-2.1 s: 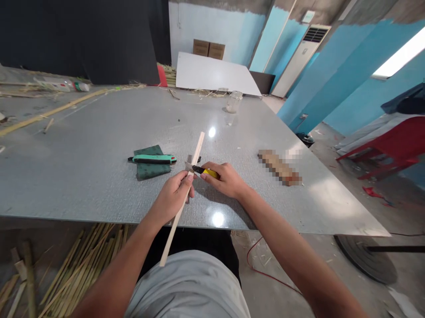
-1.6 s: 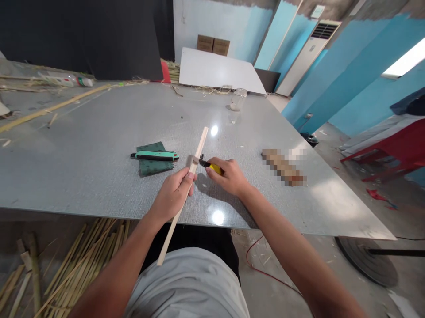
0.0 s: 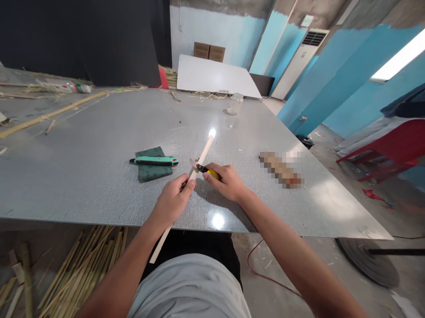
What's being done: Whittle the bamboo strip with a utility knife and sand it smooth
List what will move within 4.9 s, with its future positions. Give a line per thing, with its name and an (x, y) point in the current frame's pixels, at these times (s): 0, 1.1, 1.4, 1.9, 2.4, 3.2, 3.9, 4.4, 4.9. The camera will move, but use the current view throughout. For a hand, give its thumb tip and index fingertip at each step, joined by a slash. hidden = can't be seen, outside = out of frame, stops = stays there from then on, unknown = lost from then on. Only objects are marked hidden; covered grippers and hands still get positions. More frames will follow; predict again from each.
bamboo strip: (183, 196) (186, 207) (187, 199) (186, 195) (186, 192) (209, 146) (213, 147) stops
yellow utility knife: (212, 173) (231, 158) (230, 159) (228, 159) (219, 164) (222, 138) (220, 149) (222, 148) (226, 142)
left hand: (195, 180)/(191, 192) (202, 187)/(191, 200) (199, 184)/(191, 196) (198, 184)/(190, 195) (196, 180)/(192, 190) (212, 145)/(216, 144) (215, 148)/(216, 155) stops
right hand: (203, 174)/(203, 174) (224, 155)/(225, 162) (223, 156)/(223, 162) (220, 156)/(221, 162) (211, 163)/(213, 166) (222, 137)/(219, 137) (219, 147)/(216, 149) (219, 146)/(216, 150) (224, 139)/(222, 144)

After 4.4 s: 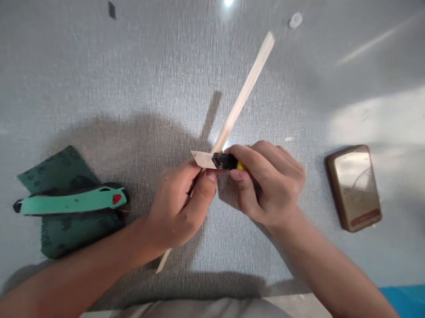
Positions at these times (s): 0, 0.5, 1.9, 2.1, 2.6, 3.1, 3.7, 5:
bamboo strip: (215, 152) (220, 152) (220, 148) (217, 157) (215, 163) (207, 200) (204, 183) (205, 188)
yellow utility knife: (239, 164) (258, 142) (243, 160) (245, 162) (257, 151) (301, 120) (270, 141) (268, 143)
left hand: (214, 170)/(218, 185) (218, 171)/(225, 180) (216, 173)/(215, 192) (214, 175)/(212, 196) (215, 175)/(220, 185) (223, 182)/(226, 195) (218, 173)/(225, 172) (224, 179)/(215, 198)
right hand: (231, 167)/(221, 153) (252, 141)/(242, 131) (232, 165)/(228, 145) (231, 165)/(227, 147) (242, 151)/(239, 138) (282, 115)/(272, 110) (254, 137)/(255, 128) (250, 140)/(250, 132)

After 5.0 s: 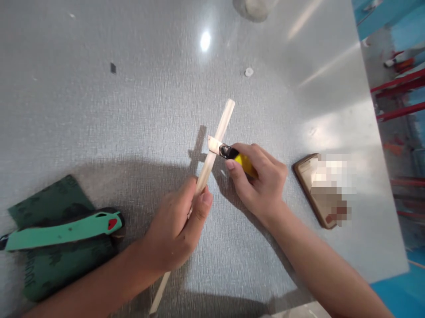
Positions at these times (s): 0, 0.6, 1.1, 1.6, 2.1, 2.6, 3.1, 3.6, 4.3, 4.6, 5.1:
bamboo strip: (195, 203) (193, 194) (191, 200) (188, 211) (189, 210) (190, 209) (193, 216) (199, 213) (197, 206) (194, 204) (197, 208)
yellow utility knife: (240, 161) (232, 178) (225, 169) (226, 168) (227, 166) (229, 161) (259, 149) (273, 140) (255, 158) (235, 162) (238, 161)
left hand: (210, 193)/(205, 211) (204, 189)/(205, 203) (203, 188)/(207, 194) (202, 186)/(205, 196) (200, 184)/(209, 191) (202, 185)/(208, 198) (207, 192)/(212, 206) (211, 197)/(217, 207) (206, 193)/(213, 204) (202, 192)/(211, 196) (207, 193)/(213, 204)
right hand: (226, 160)/(227, 153) (223, 182)/(215, 158) (218, 176)/(208, 170) (221, 175)/(208, 170) (219, 174)/(209, 168) (224, 169)/(214, 159) (247, 150)/(239, 136) (265, 138)/(256, 127) (244, 160)/(236, 145) (228, 172)/(219, 159) (230, 170)/(221, 159)

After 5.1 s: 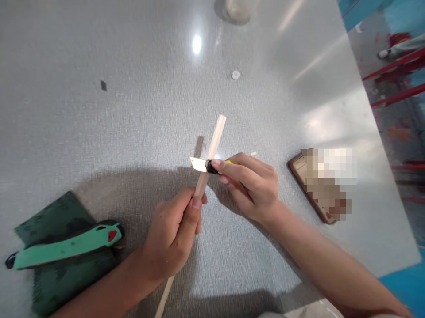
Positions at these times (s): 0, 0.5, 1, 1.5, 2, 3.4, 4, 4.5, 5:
bamboo strip: (191, 214) (187, 217) (184, 215) (182, 224) (182, 233) (181, 230) (190, 241) (182, 225) (178, 226)
yellow utility knife: (228, 165) (239, 165) (225, 179) (217, 186) (228, 174) (216, 181) (253, 149) (240, 171) (219, 176)
left hand: (200, 199)/(208, 209) (197, 196)/(207, 202) (193, 194)/(203, 197) (198, 197)/(196, 211) (203, 198)/(199, 215) (195, 194)/(194, 213) (212, 210)/(209, 221) (194, 193)/(204, 196) (191, 192)/(202, 200)
right hand: (221, 174)/(211, 164) (228, 166)/(219, 151) (215, 181)/(204, 168) (212, 189)/(200, 177) (219, 176)/(210, 165) (205, 191)/(197, 179) (241, 146)/(235, 131) (228, 170)/(221, 154) (210, 188)/(199, 175)

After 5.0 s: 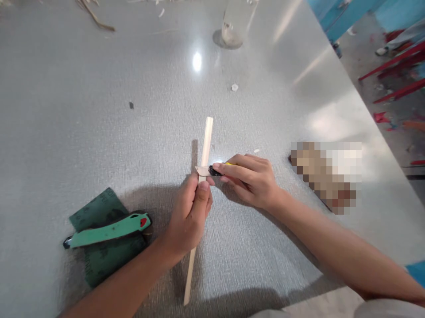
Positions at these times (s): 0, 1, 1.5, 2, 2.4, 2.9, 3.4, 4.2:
bamboo strip: (198, 208) (201, 203) (204, 209) (204, 212) (199, 207) (204, 215) (208, 219) (197, 213)
yellow utility knife: (228, 168) (241, 165) (232, 169) (235, 164) (239, 164) (230, 167) (233, 166) (225, 171)
left hand: (207, 180)/(216, 188) (198, 179)/(213, 188) (215, 181)/(210, 190) (216, 188)/(210, 194) (204, 179)/(210, 191) (214, 184)/(210, 194) (214, 185)/(209, 197) (208, 183)/(207, 198)
right hand: (222, 178)/(212, 168) (230, 168)/(223, 155) (225, 174)/(216, 163) (227, 165)/(218, 155) (229, 166)/(221, 155) (223, 173)/(214, 164) (226, 170)/(216, 159) (220, 183)/(210, 172)

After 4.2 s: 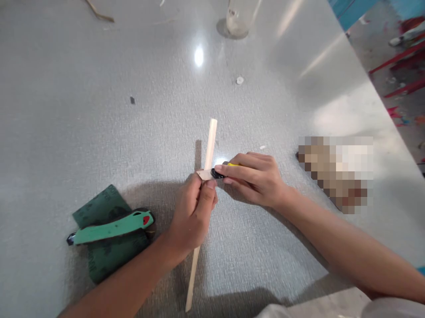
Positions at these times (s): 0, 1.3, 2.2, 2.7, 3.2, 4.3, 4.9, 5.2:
bamboo strip: (201, 212) (202, 216) (212, 219) (133, 311) outside (131, 259) (174, 243) (186, 224)
yellow utility knife: (231, 169) (233, 164) (245, 140) (253, 147) stops
green and black utility knife: (111, 228) (111, 228) (111, 228) (111, 228) (106, 222) (109, 233) (53, 243) (53, 243)
folded green-backed sandpaper: (110, 237) (110, 237) (110, 237) (110, 237) (92, 216) hidden (305, 219) (344, 247)
small black plastic clip: hidden hidden hidden hidden (196, 227) (146, 191) (93, 197) (93, 197)
left hand: (213, 180)/(211, 196) (216, 180)/(216, 195) (235, 199)/(232, 202) outside/(165, 315) outside (152, 230)/(153, 199) (198, 236)/(202, 215) (196, 227)/(196, 204)
right hand: (224, 180)/(214, 170) (226, 175)/(217, 164) (238, 142)/(233, 127) (143, 267)/(140, 263) (79, 268)/(89, 261) unknown

